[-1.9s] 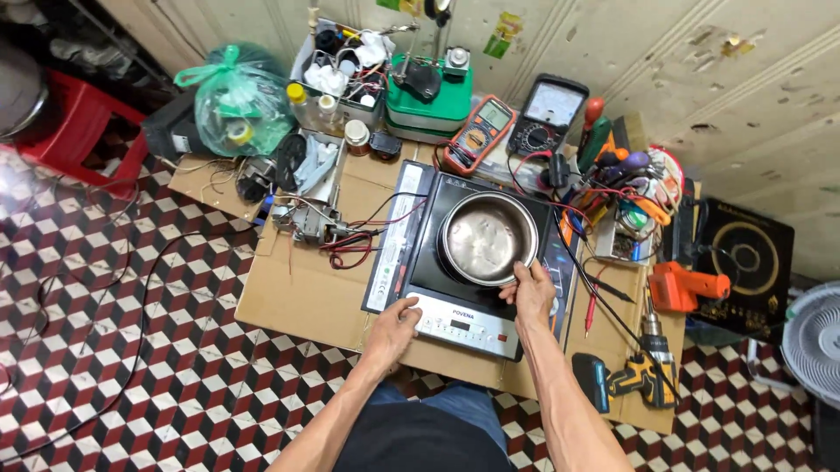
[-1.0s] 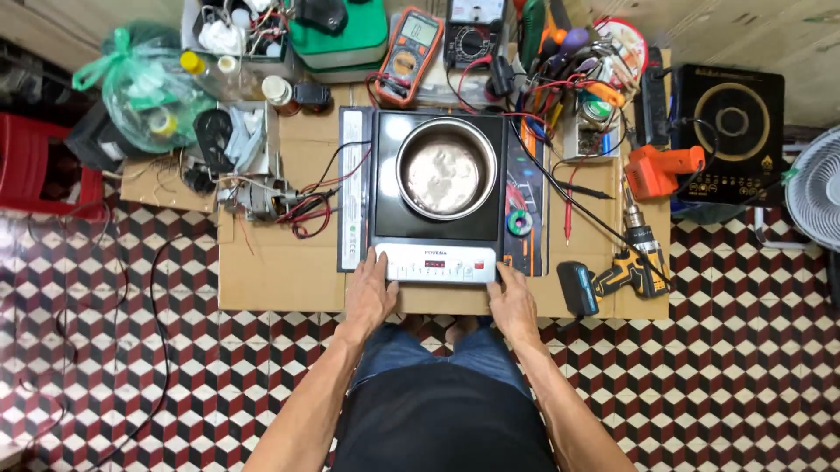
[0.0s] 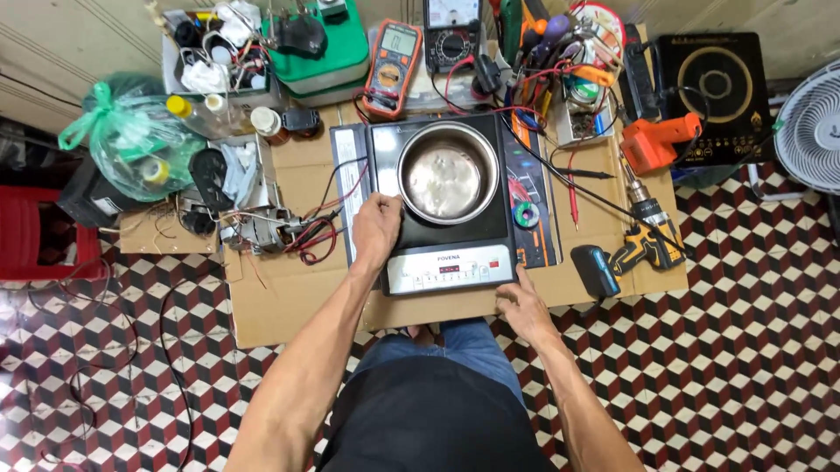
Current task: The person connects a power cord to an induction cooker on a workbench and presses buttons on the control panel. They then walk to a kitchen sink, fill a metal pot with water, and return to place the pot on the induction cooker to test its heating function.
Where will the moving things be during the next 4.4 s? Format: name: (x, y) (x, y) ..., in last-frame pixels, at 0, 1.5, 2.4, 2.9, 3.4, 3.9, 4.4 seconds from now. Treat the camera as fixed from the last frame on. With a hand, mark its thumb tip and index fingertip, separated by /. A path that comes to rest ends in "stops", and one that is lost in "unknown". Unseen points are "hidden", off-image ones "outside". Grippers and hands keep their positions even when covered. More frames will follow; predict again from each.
left hand: (400, 196)/(393, 211) (406, 296)/(372, 248) stops
right hand: (501, 302)/(499, 293) (497, 305)/(498, 292) (498, 303)/(499, 260) (498, 303)/(499, 261) (493, 314)/(506, 269) stops

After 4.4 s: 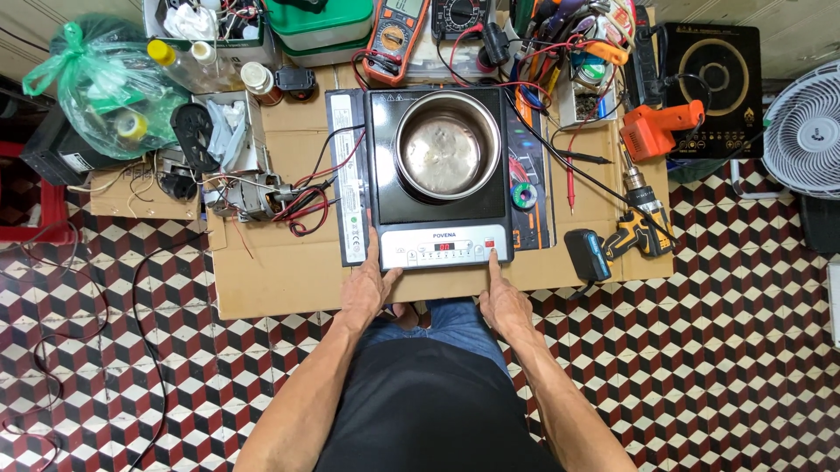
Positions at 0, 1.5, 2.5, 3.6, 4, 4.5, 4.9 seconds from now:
right hand: (485, 294)/(501, 251) (473, 292)/(483, 250) (480, 296)/(486, 250) (432, 288)/(424, 246) (431, 290)/(425, 247) (489, 298)/(497, 255) (493, 294)/(509, 252)

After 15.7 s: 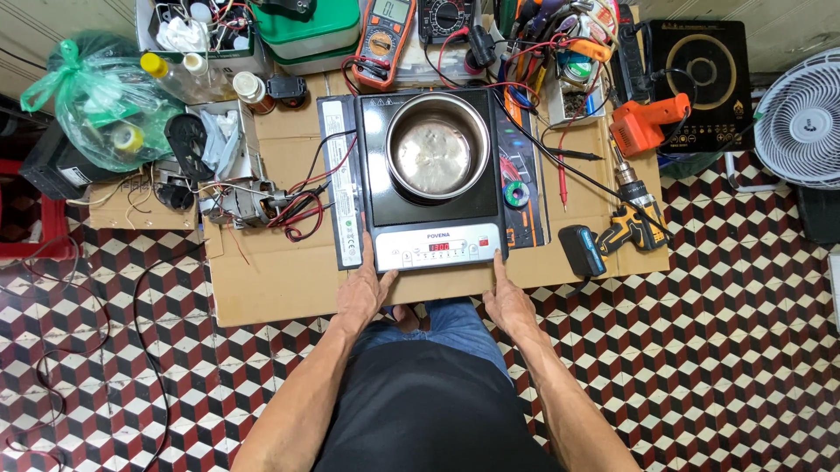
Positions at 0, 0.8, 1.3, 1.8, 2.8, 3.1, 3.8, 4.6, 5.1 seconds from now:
left hand: (395, 271)/(359, 230) (394, 271)/(359, 231) (394, 271)/(359, 230) (395, 272)/(358, 229) (395, 272)/(357, 231) (395, 273)/(357, 231) (393, 272)/(359, 232) (394, 273)/(359, 234) (398, 279)/(374, 244)
right hand: (486, 295)/(503, 249) (486, 294)/(503, 250) (486, 295)/(503, 251) (485, 295)/(503, 250) (486, 294)/(505, 252) (487, 295)/(505, 253) (485, 295)/(503, 252) (495, 291)/(504, 250) (498, 243)/(491, 205)

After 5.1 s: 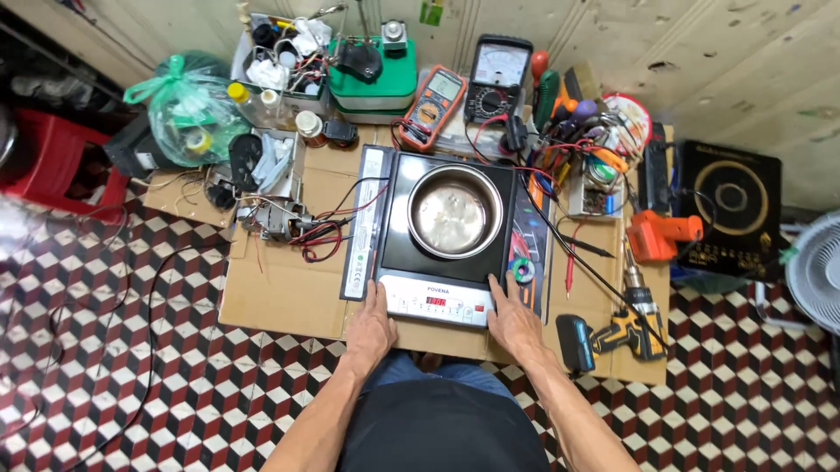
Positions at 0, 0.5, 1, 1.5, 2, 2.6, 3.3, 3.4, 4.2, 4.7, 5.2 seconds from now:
left hand: (389, 322)/(376, 283) (387, 328)/(377, 283) (387, 329)/(377, 283) (388, 331)/(377, 283) (389, 331)/(376, 282) (388, 331)/(377, 283) (387, 330)/(377, 283) (387, 330)/(377, 283) (414, 350)/(409, 298) (405, 336)/(409, 294) (395, 350)/(394, 301)
right hand: (491, 313)/(493, 276) (492, 316)/(491, 276) (493, 317)/(492, 276) (492, 317)/(491, 276) (495, 317)/(492, 277) (494, 317)/(491, 276) (495, 316)/(491, 277) (495, 317)/(492, 277) (495, 352)/(496, 308) stops

